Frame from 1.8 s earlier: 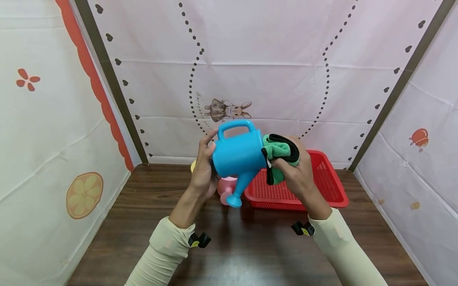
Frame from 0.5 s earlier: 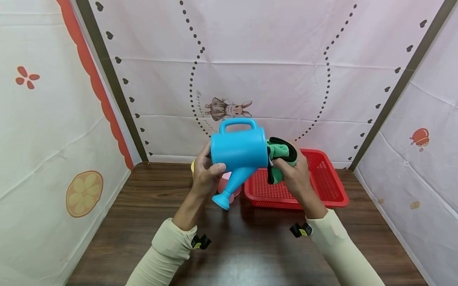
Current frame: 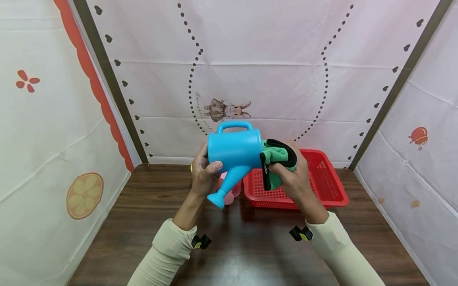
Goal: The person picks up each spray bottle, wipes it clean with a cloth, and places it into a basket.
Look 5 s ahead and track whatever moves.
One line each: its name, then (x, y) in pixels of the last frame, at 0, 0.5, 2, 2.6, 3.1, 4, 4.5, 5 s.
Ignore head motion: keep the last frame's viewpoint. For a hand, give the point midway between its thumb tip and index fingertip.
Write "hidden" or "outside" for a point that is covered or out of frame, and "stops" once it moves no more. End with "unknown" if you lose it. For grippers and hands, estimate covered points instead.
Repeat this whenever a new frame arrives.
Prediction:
blue plastic watering can: (235, 150) (240, 160) (237, 160) (236, 161) (233, 159) (234, 156) stops
green cloth with black trim: (277, 160) (271, 150) (262, 151) (260, 153) (238, 157) (261, 147) (256, 151) (236, 159)
left hand: (211, 149) (223, 160) (223, 160) (223, 160) (225, 160) (219, 154) (223, 155) (223, 155)
right hand: (263, 153) (258, 143) (248, 146) (246, 148) (225, 154) (248, 143) (241, 149) (224, 158)

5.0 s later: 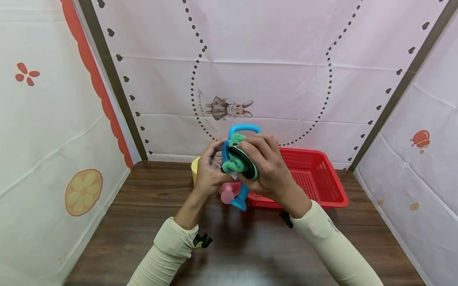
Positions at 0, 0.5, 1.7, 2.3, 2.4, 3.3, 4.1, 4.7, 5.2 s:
green cloth with black trim: (240, 159) (251, 153) (251, 158) (255, 156) (258, 153) (248, 160) (265, 151) (255, 156) (247, 162)
left hand: (225, 154) (222, 151) (221, 149) (218, 150) (216, 149) (222, 154) (216, 151) (221, 152) (222, 155)
right hand: (228, 157) (237, 151) (237, 158) (243, 155) (247, 152) (235, 158) (252, 149) (242, 154) (234, 160)

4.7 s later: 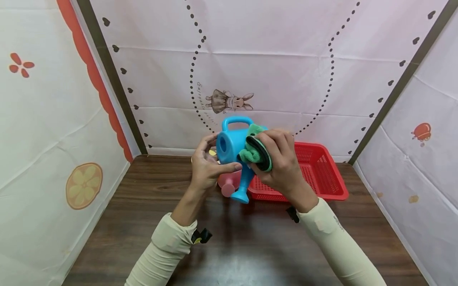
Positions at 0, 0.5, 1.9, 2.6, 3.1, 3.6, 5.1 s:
blue plastic watering can: (233, 146) (230, 148) (242, 150) (239, 151) (242, 154) (240, 150) (231, 163)
green cloth with black trim: (255, 150) (247, 156) (284, 149) (280, 160) (284, 147) (281, 152) (263, 163)
left hand: (222, 146) (222, 149) (215, 146) (213, 148) (216, 151) (212, 147) (227, 159)
right hand: (243, 148) (234, 154) (269, 144) (265, 154) (269, 141) (265, 148) (248, 159)

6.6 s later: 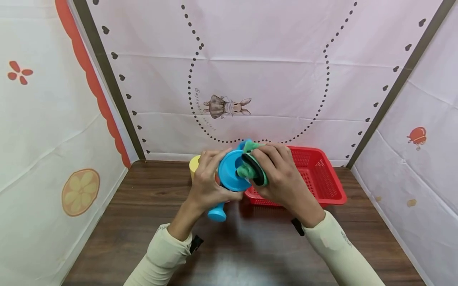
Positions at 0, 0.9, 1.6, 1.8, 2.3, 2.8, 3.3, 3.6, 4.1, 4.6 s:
blue plastic watering can: (233, 171) (234, 171) (229, 167) (232, 172) (234, 184) (229, 162) (230, 171) (235, 180) (238, 185) (235, 184)
green cloth with black trim: (253, 166) (233, 174) (250, 168) (249, 162) (236, 169) (237, 179) (252, 165) (246, 165) (263, 159) (272, 157)
left hand: (230, 169) (230, 166) (227, 166) (229, 169) (235, 176) (225, 162) (227, 169) (230, 177) (230, 185) (223, 181)
right hand: (240, 166) (221, 175) (236, 168) (236, 163) (223, 170) (224, 180) (239, 166) (233, 166) (248, 155) (259, 152)

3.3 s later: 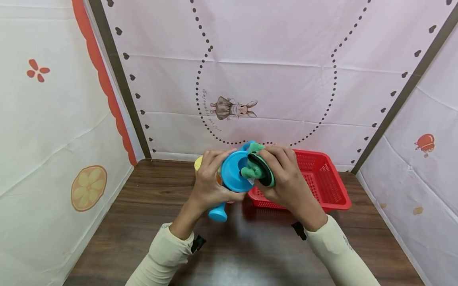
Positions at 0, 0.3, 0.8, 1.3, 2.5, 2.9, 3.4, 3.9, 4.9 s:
blue plastic watering can: (236, 172) (241, 181) (244, 187) (241, 185) (242, 185) (241, 188) (241, 186) (239, 179) (240, 163)
green cloth with black trim: (258, 167) (252, 167) (269, 161) (277, 159) (272, 162) (265, 163) (272, 163) (276, 163) (271, 178)
left hand: (233, 170) (236, 178) (236, 186) (229, 182) (228, 180) (227, 181) (227, 181) (223, 174) (216, 160)
right hand: (245, 167) (239, 167) (254, 157) (265, 154) (258, 156) (248, 164) (257, 157) (261, 160) (256, 168)

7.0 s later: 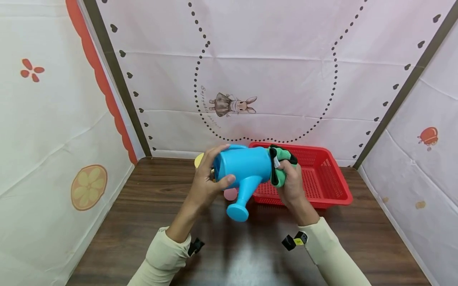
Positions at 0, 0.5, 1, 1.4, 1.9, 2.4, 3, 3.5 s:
blue plastic watering can: (244, 167) (246, 171) (238, 163) (227, 160) (227, 166) (224, 166) (227, 166) (229, 167)
green cloth with black trim: (281, 164) (281, 164) (273, 177) (283, 167) (259, 164) (265, 159) (259, 167) (268, 161)
left hand: (223, 158) (223, 172) (219, 163) (215, 159) (221, 163) (216, 164) (221, 164) (224, 165)
right hand: (267, 165) (267, 163) (260, 174) (270, 166) (246, 162) (253, 156) (247, 167) (256, 159)

